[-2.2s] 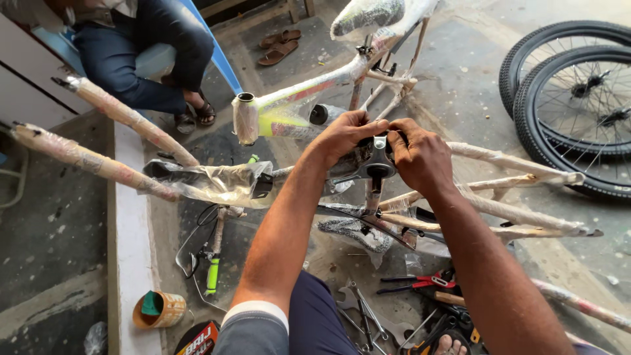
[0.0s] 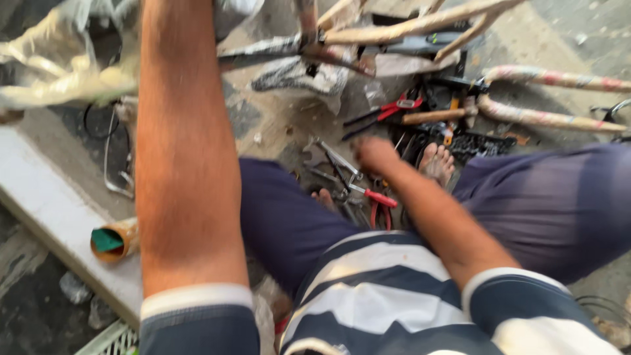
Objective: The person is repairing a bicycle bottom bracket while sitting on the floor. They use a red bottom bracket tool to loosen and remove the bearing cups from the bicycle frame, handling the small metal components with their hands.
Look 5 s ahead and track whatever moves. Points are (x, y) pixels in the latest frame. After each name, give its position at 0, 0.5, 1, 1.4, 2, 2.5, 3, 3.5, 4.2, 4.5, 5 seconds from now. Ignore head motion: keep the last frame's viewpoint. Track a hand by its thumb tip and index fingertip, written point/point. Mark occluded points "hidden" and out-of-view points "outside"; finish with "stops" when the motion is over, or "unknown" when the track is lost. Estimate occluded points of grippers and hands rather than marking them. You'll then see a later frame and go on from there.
red pliers with black grips: (386, 111) (378, 112) (360, 128) (395, 169) (359, 177) outside hidden hidden hidden hidden outside
plastic-wrapped bicycle frame with fork: hidden hidden (273, 46) outside stops
right hand: (360, 157)/(359, 150) (351, 142)/(348, 133) (337, 126)/(337, 125) (429, 80)/(408, 86) (413, 137)/(407, 145) unknown

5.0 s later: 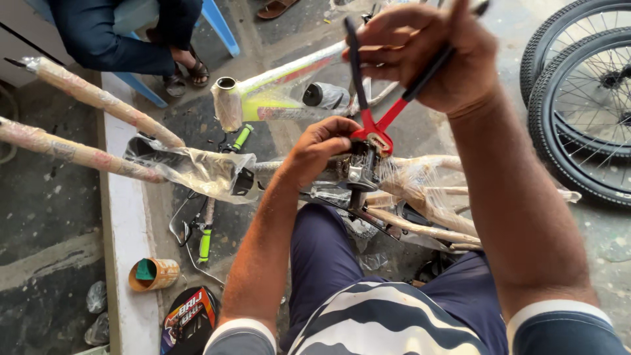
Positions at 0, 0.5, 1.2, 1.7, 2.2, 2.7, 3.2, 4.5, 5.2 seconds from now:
red pliers with black grips: (383, 116) (537, 209) (426, 252) (385, 268) stops
dark metal lock ring: hidden hidden (367, 113) (378, 119) (366, 131) (372, 143) stops
left hand: (349, 143)/(359, 130) (369, 131)/(366, 132) (362, 120)/(359, 117) (367, 126)/(359, 109) (357, 131)/(358, 128) (366, 134)/(359, 140) (371, 134)/(361, 137) (378, 136)/(367, 129) (379, 135)/(370, 129)
right hand: (475, 4)/(393, 27) (598, 119)/(554, 89) (361, 259)/(358, 247) (427, 166)/(423, 160) (382, 136)/(378, 126) (383, 150)/(379, 143) (386, 152)/(379, 144) (394, 148)/(385, 123) (398, 149)/(389, 118)

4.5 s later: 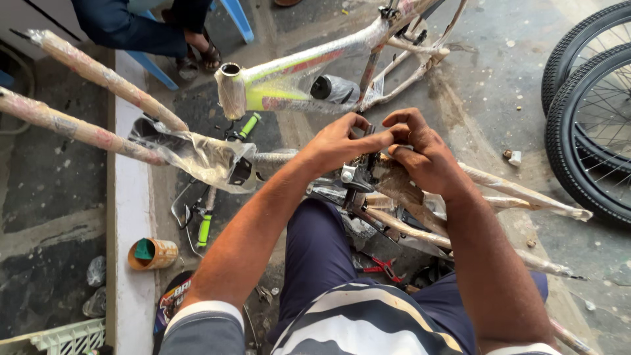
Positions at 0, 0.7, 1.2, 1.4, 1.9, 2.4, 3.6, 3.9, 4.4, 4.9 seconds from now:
red pliers with black grips: (380, 267) (380, 267) (380, 267) (380, 267) (372, 257) (367, 249) (339, 118) (325, 122) (328, 122) (303, 119)
plastic-wrapped bicycle frame with fork: (296, 163) (296, 163) (296, 163) (295, 169) (336, 147) (279, 131) (297, 162) stops
left hand: (379, 137)/(370, 128) (381, 135)/(374, 129) (377, 133)/(381, 129) (365, 136)/(362, 132) (360, 135)/(360, 143) (369, 115)/(370, 125) (303, 66)/(339, 43) (330, 70)/(358, 54) (314, 54)/(308, 46) (282, 63)/(282, 52)
right hand: (396, 150)/(387, 124) (399, 151)/(392, 118) (395, 144)/(398, 116) (385, 238)/(380, 229) (361, 266)/(363, 255) (378, 266)/(384, 265) (328, 84)/(307, 81) (314, 94)/(307, 105) (307, 87)/(311, 104) (294, 93)/(301, 117)

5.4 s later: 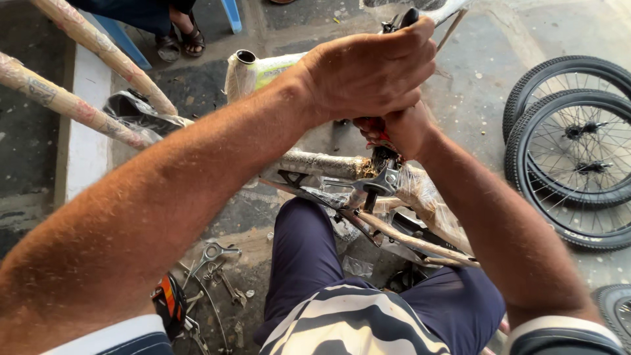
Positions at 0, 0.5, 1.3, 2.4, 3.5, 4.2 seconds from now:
red pliers with black grips: (386, 133) (387, 123) (408, 124) (412, 132) hidden hidden
left hand: (384, 70)/(381, 69) (374, 52)/(394, 60) (426, 80)/(446, 63) (443, 95)/(477, 67) (398, 124)/(393, 139) (312, 158)/(316, 159)
right hand: (375, 101)/(362, 114) (393, 89)/(369, 100) (423, 94)/(392, 101) (424, 93)/(400, 102) (397, 259)/(393, 263) (360, 269)/(357, 254)

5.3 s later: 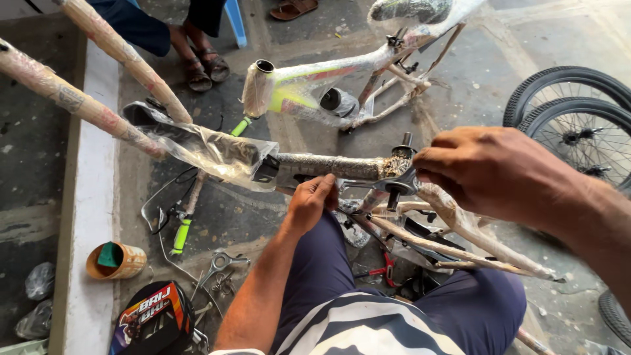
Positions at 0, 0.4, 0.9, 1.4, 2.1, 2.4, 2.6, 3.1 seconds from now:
silver bottom bracket wrench: (404, 181) (401, 177) (399, 180) (395, 181) (392, 186) (393, 185) hidden hidden
left hand: (330, 179)/(336, 194) (329, 180)/(337, 191) (326, 180)/(332, 191) (327, 174)/(330, 195) (328, 181)/(336, 195) (329, 180)/(337, 191) (329, 177)/(336, 186) (321, 186)/(324, 201)

